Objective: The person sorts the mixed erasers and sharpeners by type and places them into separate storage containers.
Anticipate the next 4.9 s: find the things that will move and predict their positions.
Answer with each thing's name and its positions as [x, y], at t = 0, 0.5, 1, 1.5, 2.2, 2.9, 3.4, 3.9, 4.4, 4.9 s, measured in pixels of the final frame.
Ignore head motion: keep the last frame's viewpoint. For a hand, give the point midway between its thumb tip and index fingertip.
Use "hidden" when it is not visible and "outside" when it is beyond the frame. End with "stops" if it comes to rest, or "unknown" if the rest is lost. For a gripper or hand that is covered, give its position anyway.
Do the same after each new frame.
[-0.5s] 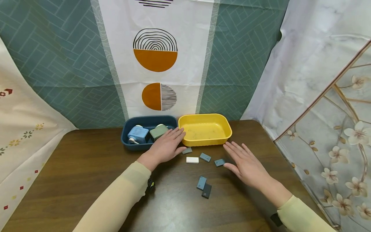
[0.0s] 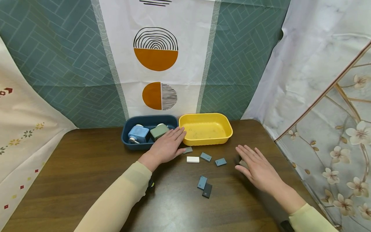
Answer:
white eraser: [245, 164] [245, 164] [245, 164] [245, 164] [245, 164] [245, 166] [246, 165] [239, 156] [233, 148] [230, 143]
right hand: [235, 159] [242, 162] [247, 167] [248, 168] [246, 168] [248, 169] [248, 168] [242, 160] [236, 152] [233, 146]

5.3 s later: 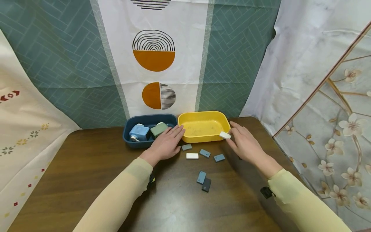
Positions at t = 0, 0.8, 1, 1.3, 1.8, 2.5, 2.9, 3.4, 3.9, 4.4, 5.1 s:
white eraser: [225, 135] [219, 129] [218, 127] [216, 126] [213, 125] [211, 124] [210, 124] [209, 132] stops
right hand: [227, 138] [222, 131] [220, 130] [218, 128] [215, 127] [213, 126] [212, 126] [210, 126] [216, 127] [222, 133] [227, 140]

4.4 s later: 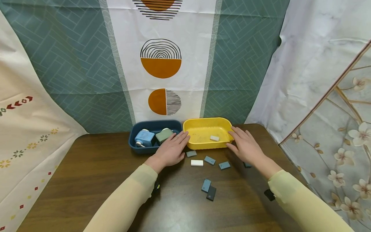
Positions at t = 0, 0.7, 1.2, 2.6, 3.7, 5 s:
right hand: [227, 139] [232, 147] [236, 153] [244, 160] [246, 163] [246, 163]

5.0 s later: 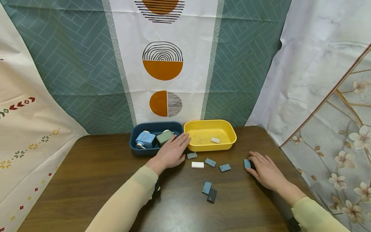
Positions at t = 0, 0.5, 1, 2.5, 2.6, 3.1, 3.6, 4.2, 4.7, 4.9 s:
blue-gray eraser: [247, 164] [245, 162] [242, 158] [229, 140] [228, 139] [224, 136] [221, 134] [219, 133] stops
right hand: [246, 165] [245, 163] [241, 158] [229, 142] [228, 141] [223, 138] [221, 136] [219, 134] stops

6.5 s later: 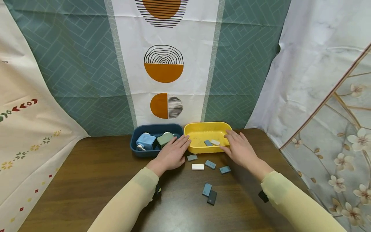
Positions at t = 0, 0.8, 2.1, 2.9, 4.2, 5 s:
right hand: [222, 143] [226, 152] [228, 163] [226, 167] [226, 171] [227, 172]

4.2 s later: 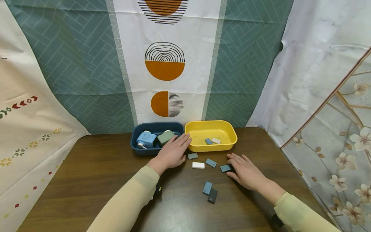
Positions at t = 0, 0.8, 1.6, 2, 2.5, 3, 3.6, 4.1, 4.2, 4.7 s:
blue-gray eraser: [225, 168] [225, 168] [227, 165] [227, 160] [226, 155] [225, 149] [222, 142] [219, 138] [218, 138] [215, 135]
right hand: [226, 169] [228, 171] [229, 168] [230, 163] [230, 157] [228, 152] [225, 145] [222, 141] [222, 140] [218, 138]

